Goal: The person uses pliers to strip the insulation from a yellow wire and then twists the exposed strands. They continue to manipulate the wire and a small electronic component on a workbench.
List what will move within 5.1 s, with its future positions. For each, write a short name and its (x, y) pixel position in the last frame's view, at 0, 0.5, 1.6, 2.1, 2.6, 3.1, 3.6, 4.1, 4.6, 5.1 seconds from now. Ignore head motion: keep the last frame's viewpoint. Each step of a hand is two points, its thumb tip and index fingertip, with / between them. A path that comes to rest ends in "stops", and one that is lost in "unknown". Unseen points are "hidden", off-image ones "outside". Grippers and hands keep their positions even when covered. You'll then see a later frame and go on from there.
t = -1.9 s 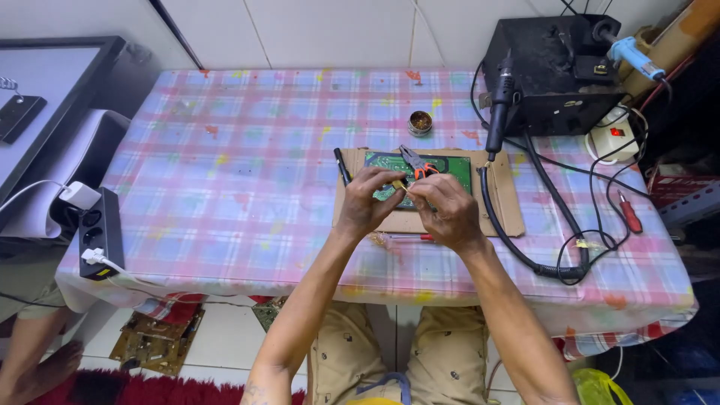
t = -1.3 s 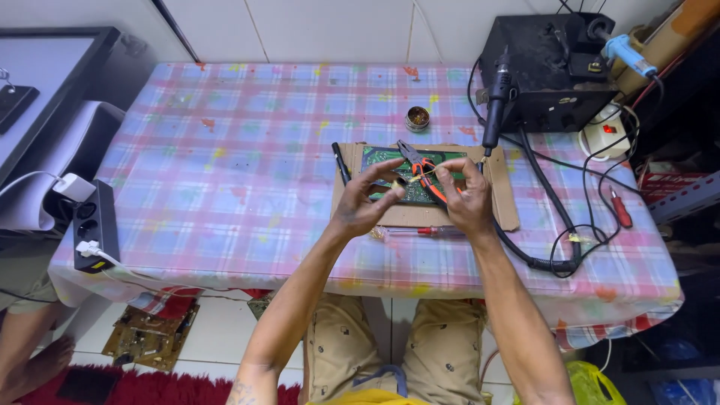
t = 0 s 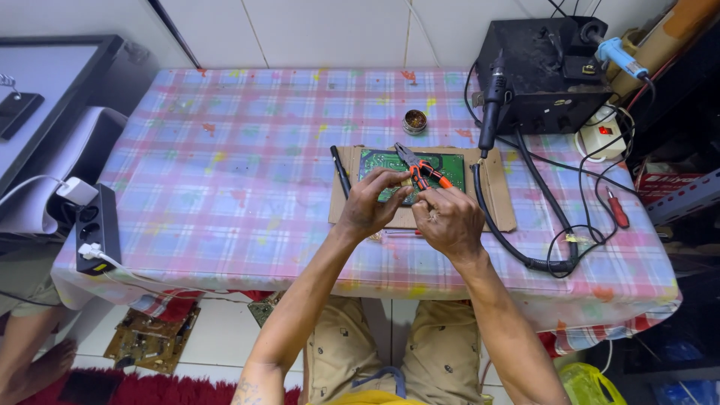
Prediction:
small yellow and black transformer coil: (406, 183) (385, 171) (408, 199) (391, 174) (412, 193) (411, 194) (423, 189) (414, 188) (405, 187) (405, 180)
left hand: (411, 188)/(411, 175) (391, 177)/(384, 162) (407, 206)/(410, 191) (392, 176)/(390, 165) (413, 194)/(415, 192) (408, 196)/(411, 185) (420, 195)/(425, 180) (427, 213)/(438, 197) (397, 192)/(414, 176) (396, 179)/(412, 166)
right hand: (422, 202)/(420, 203) (418, 212)/(464, 157) (422, 178)/(420, 181) (414, 216)/(411, 214) (445, 183)/(437, 188) (450, 190)/(447, 196) (439, 207)/(435, 218) (472, 164)/(472, 174) (468, 178)/(463, 187) (454, 195)/(453, 204)

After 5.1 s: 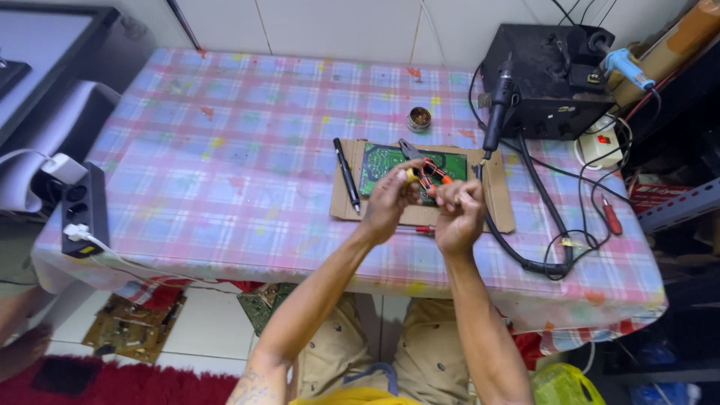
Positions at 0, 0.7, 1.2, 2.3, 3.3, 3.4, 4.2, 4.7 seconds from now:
small yellow and black transformer coil: (412, 174) (414, 137) (414, 137) (416, 138) (411, 138) stops
left hand: (403, 172)/(419, 161) (406, 139)/(417, 129) (407, 139)/(417, 126) (415, 147)/(414, 129) (412, 144)/(412, 129) (414, 148)/(416, 129) (415, 147)/(413, 143) (404, 136)/(408, 147)
right hand: (463, 192)/(461, 201) (439, 138)/(449, 140) (413, 144)/(419, 130) (420, 143)/(422, 142) (422, 150)/(415, 136) (423, 149)/(414, 138) (427, 152)/(418, 147) (416, 159)/(416, 152)

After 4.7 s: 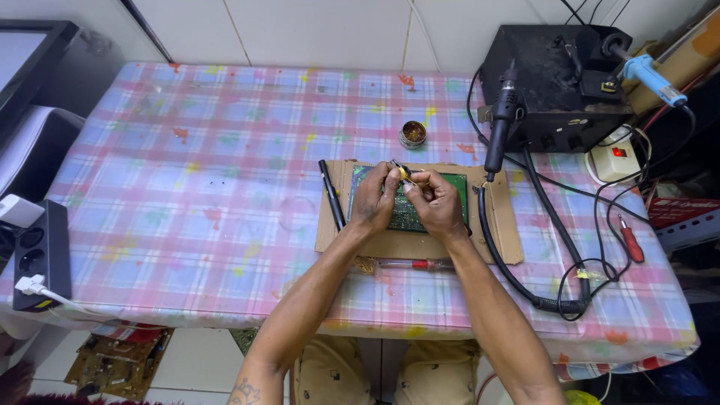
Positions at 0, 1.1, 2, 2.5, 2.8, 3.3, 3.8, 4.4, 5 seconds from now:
small yellow and black transformer coil: (403, 172) (399, 173) (404, 177) (406, 178) (406, 177) (410, 176) (405, 170) (405, 166) (367, 154)
left hand: (395, 170)/(400, 180) (398, 168)/(393, 194) (413, 185)/(399, 168) (411, 183)/(408, 169) (405, 184)/(408, 175) (415, 186)/(407, 164) (395, 170)/(405, 161) (405, 174)/(402, 153) (359, 156)/(368, 147)
right hand: (410, 190)/(410, 182) (397, 195)/(399, 173) (414, 180)/(407, 166) (416, 186)/(409, 174) (416, 189)/(407, 186) (420, 185)/(412, 177) (413, 181)/(409, 172) (415, 176)/(408, 170) (397, 183)/(394, 171)

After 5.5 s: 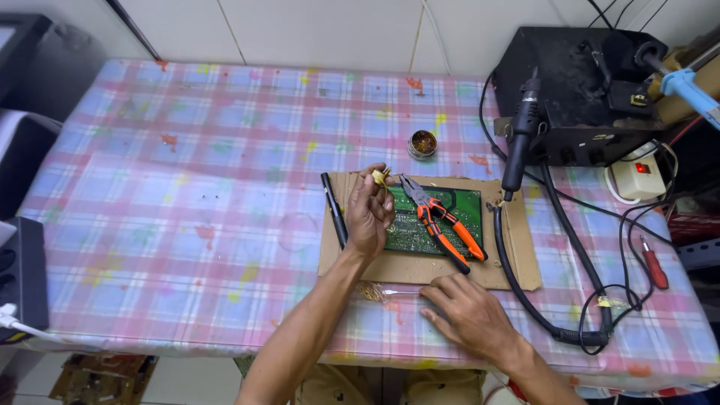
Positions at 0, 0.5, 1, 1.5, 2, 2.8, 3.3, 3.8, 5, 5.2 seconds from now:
small yellow and black transformer coil: (379, 177) (391, 178) (386, 172) (389, 175) (391, 178) (394, 179) (396, 179) (398, 184) (407, 179) (407, 177)
screwdriver with clear and red handle: (416, 292) (439, 200) (419, 213) (417, 216) (419, 220) (418, 220) (423, 235) (422, 222) (433, 209) (434, 211)
left hand: (368, 176)/(381, 167) (383, 181)/(390, 167) (379, 177)/(387, 156) (382, 178)/(389, 163) (387, 181)/(396, 169) (392, 184)/(398, 171) (395, 183)/(399, 170) (397, 184)/(407, 173) stops
right hand: (421, 310)/(424, 293) (435, 202)/(426, 176) (412, 214)/(400, 192) (418, 214)/(404, 195) (419, 211)/(404, 199) (413, 209)/(406, 203) (414, 204)/(408, 200) (416, 207)/(413, 202) (427, 208)/(416, 183) (429, 204)/(415, 181)

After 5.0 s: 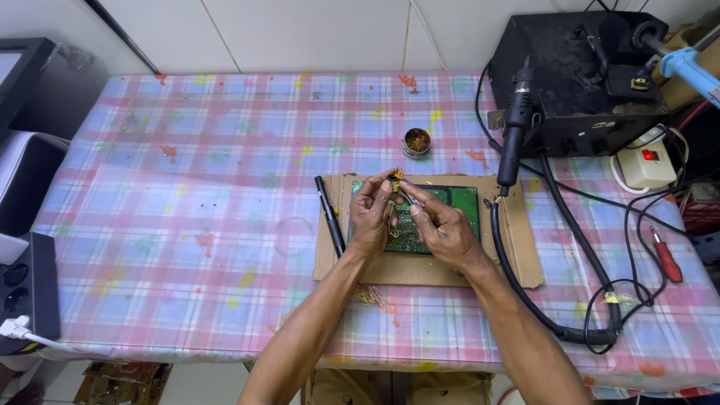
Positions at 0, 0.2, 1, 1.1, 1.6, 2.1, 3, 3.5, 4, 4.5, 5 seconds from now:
small yellow and black transformer coil: (396, 181) (395, 180) (392, 175) (394, 175) (397, 180) (388, 180) (410, 193) (412, 197) (414, 195) (378, 176) (388, 181)
screwdriver with clear and red handle: (423, 210) (422, 212) (411, 210) (412, 209) (421, 210) (430, 211) (445, 214) (445, 215) (448, 214) (461, 212) (445, 209)
left hand: (386, 184)/(393, 173) (388, 184)/(393, 172) (386, 183)/(390, 168) (389, 184)/(392, 167) (397, 190)/(402, 174) (388, 192)/(394, 179) (418, 206)/(410, 185) (418, 212)/(412, 183) (410, 204)/(414, 183) (378, 185)/(377, 165) (386, 190)/(384, 165)
right hand: (415, 210)/(402, 185) (415, 206)/(399, 184) (413, 208)/(398, 180) (414, 208)/(401, 179) (417, 206)/(408, 179) (410, 203)/(399, 178) (420, 203)/(421, 191) (423, 202)/(423, 199) (434, 200)/(428, 200) (444, 199)/(444, 199) (432, 203)/(429, 190)

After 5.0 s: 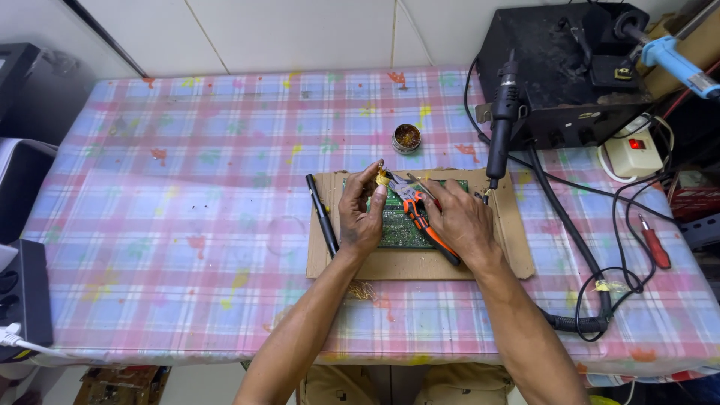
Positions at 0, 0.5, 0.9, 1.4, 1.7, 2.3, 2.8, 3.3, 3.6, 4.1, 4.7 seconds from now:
small yellow and black transformer coil: (381, 177) (370, 174) (379, 177) (385, 176) (398, 192) (377, 187) (393, 182) (398, 186) (399, 190) (387, 180) (401, 185)
screwdriver with clear and red handle: (439, 204) (398, 224) (399, 256) (408, 260) stops
left hand: (379, 185)/(377, 161) (361, 181)/(368, 160) (372, 183)/(377, 163) (378, 183)/(381, 161) (391, 196)/(397, 184) (361, 179)/(381, 175) (380, 184)/(392, 173) (385, 188)/(394, 179) (397, 198)/(399, 174) (383, 186)/(383, 172) (398, 191)/(393, 180)
right hand: (426, 198)/(423, 185) (382, 217)/(382, 200) (388, 233)/(379, 216) (404, 214)/(405, 199) (413, 200)/(410, 195) (419, 203)/(409, 196) (414, 193)/(420, 170) (410, 192)/(409, 186) (418, 192)/(419, 185) (398, 202)/(401, 199) (427, 187)/(421, 180)

